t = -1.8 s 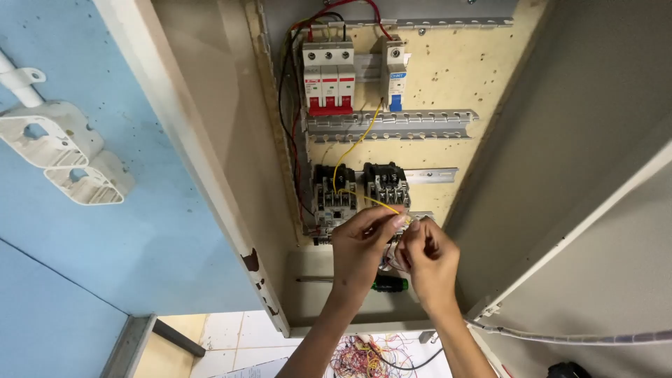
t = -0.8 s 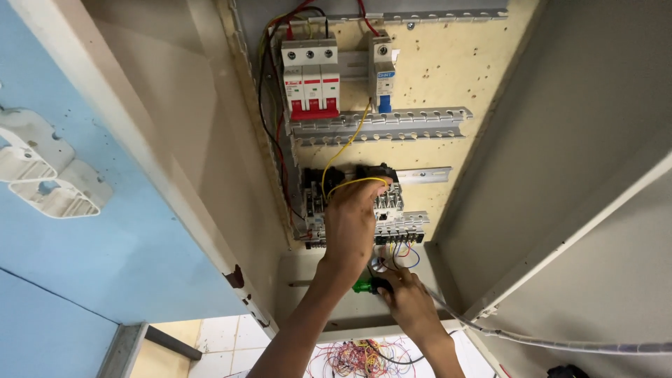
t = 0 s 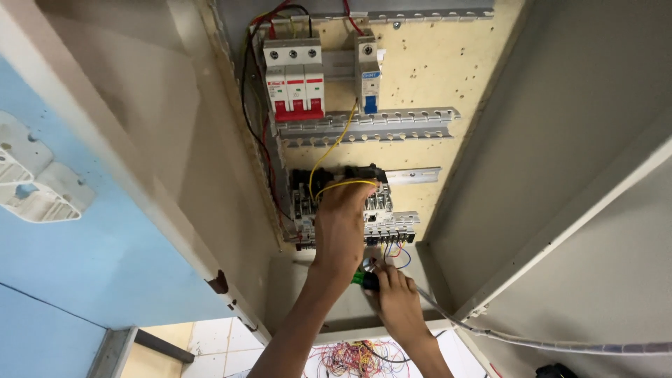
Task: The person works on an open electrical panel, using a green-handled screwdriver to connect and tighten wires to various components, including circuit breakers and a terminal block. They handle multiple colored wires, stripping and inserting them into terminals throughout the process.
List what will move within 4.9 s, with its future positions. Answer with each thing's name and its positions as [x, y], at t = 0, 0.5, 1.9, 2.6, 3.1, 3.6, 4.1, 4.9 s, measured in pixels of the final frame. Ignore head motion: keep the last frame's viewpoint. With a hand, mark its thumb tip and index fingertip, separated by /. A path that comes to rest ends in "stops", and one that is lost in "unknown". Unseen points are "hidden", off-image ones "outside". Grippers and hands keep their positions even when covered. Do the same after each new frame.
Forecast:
green-handled screwdriver: [358, 277] [369, 294] [411, 313] [409, 304] [398, 319] [420, 304] [424, 309] [424, 324]
left hand: [365, 195]/[376, 183] [350, 212]/[380, 185] [363, 193]/[373, 186] [374, 190]/[368, 189] [368, 191]/[367, 189] [367, 192]/[366, 192] [367, 198]/[369, 192] [429, 301]/[425, 307]
right hand: [367, 291]/[376, 273] [382, 309]/[389, 292] [422, 355]/[430, 342] [418, 361]/[423, 342] outside/[430, 377] [412, 362]/[434, 344] [416, 363]/[457, 342] outside/[453, 357]

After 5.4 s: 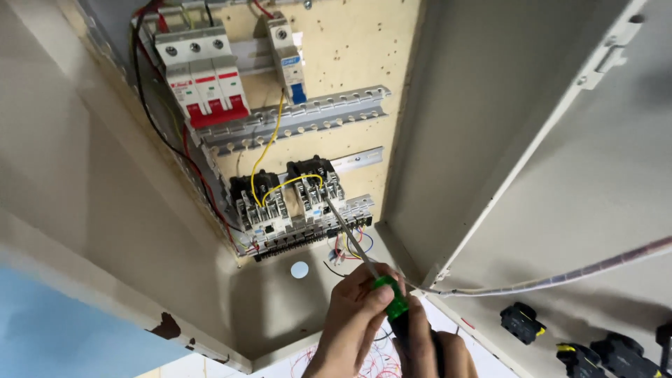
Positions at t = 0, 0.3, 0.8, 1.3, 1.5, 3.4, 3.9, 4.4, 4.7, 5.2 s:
green-handled screwdriver: [385, 288] [394, 282] [377, 291] [389, 286] [367, 349] hidden hidden [347, 295] stops
short red wire: hidden hidden hidden hidden outside outside outside outside [364, 373] outside
left hand: [393, 291]/[395, 278] [388, 286]/[393, 272] [370, 302]/[392, 273] [351, 331]/[369, 312] outside outside outside outside outside/[378, 376] [380, 359]/[382, 352]
right hand: [400, 324]/[415, 301] [417, 315]/[423, 285] [403, 318]/[399, 357] [419, 295]/[397, 303] [390, 357]/[389, 361] unknown

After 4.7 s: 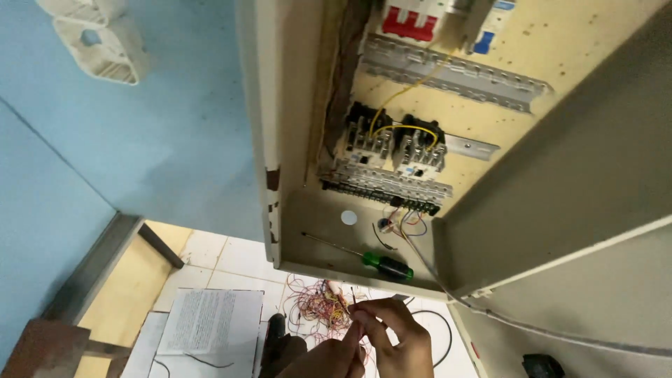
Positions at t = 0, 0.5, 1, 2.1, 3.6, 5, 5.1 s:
short red wire: [355, 310] [383, 320] [409, 358] [388, 332] outside outside outside
left hand: [359, 356]/[362, 323] [382, 296]/[386, 293] [390, 307]/[397, 307] [389, 327]/[390, 322] [412, 370]/[412, 361] outside outside
right hand: [360, 316]/[355, 307] [373, 305]/[367, 326] [380, 318]/[375, 339] [384, 339]/[366, 347] [418, 361]/[420, 367] outside outside

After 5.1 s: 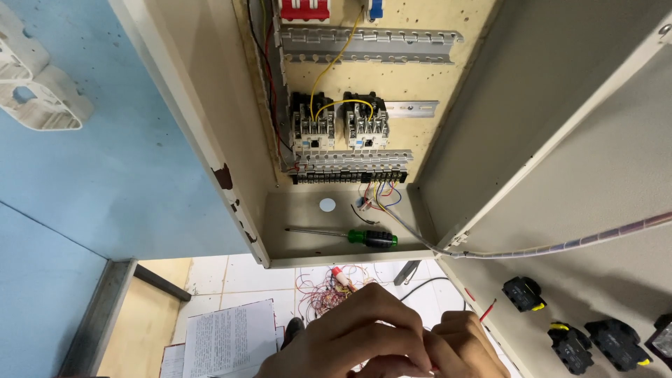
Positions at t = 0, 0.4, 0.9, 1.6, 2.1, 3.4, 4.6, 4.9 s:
short red wire: [484, 316] [474, 312] [477, 373] outside outside [443, 245] [354, 290] [368, 278]
left hand: [424, 348]/[424, 366] [427, 351]/[429, 360] [422, 377]/outside [432, 359]/outside [444, 372]/outside [428, 247]/[425, 239] [352, 291]/[352, 290] [358, 290]/[363, 284]
right hand: [422, 342]/[421, 361] [425, 344]/[416, 343] [484, 363]/[474, 357] outside outside [443, 265]/[429, 265] [367, 293]/[362, 286] [382, 284]/[375, 271]

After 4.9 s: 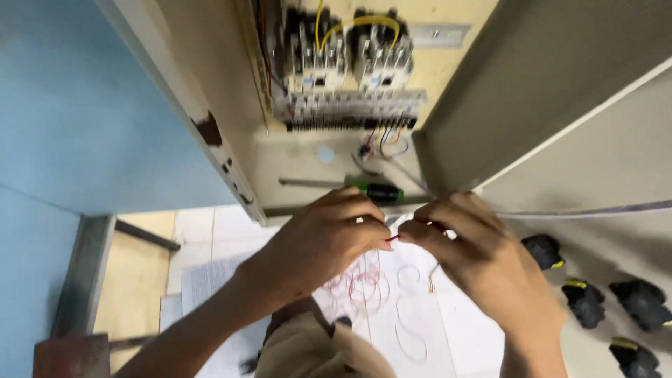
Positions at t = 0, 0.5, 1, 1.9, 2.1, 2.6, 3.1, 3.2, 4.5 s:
green-handled screwdriver: [353, 187] [353, 187] [353, 187] [359, 189] [365, 190] [375, 202] [357, 186] [356, 186] [356, 159]
short red wire: [395, 238] [399, 222] [296, 10] [342, 1] [343, 5] [317, 20] [335, 9] [335, 9] [344, 38]
left hand: [381, 251]/[386, 244] [395, 226]/[392, 229] [311, 59]/[310, 57] [317, 31]/[311, 27] [314, 43]/[312, 35] [311, 39]/[308, 27] [316, 40]/[313, 26] [315, 39]/[313, 27] [316, 36]/[317, 30]
right hand: [414, 246]/[406, 232] [425, 220]/[411, 214] [417, 197]/[404, 179] [379, 202]/[381, 181] [390, 212]/[390, 188] [378, 241]/[398, 227] [356, 226]/[375, 217] [353, 225]/[375, 216] [370, 230]/[347, 190]

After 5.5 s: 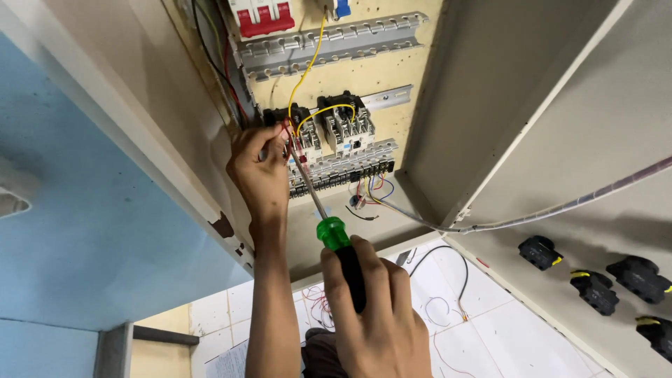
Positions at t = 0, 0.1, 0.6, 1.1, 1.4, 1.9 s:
green-handled screwdriver: [331, 230] [333, 232] [350, 220] [356, 230] [345, 229] [331, 231]
short red wire: [289, 131] [286, 135] [276, 128] [283, 123] [284, 133] [302, 103]
right hand: [353, 290]/[331, 249] [353, 298]/[330, 249] [396, 285]/[363, 234] [381, 294]/[370, 240] [350, 293]/[345, 241] [325, 282]/[350, 243]

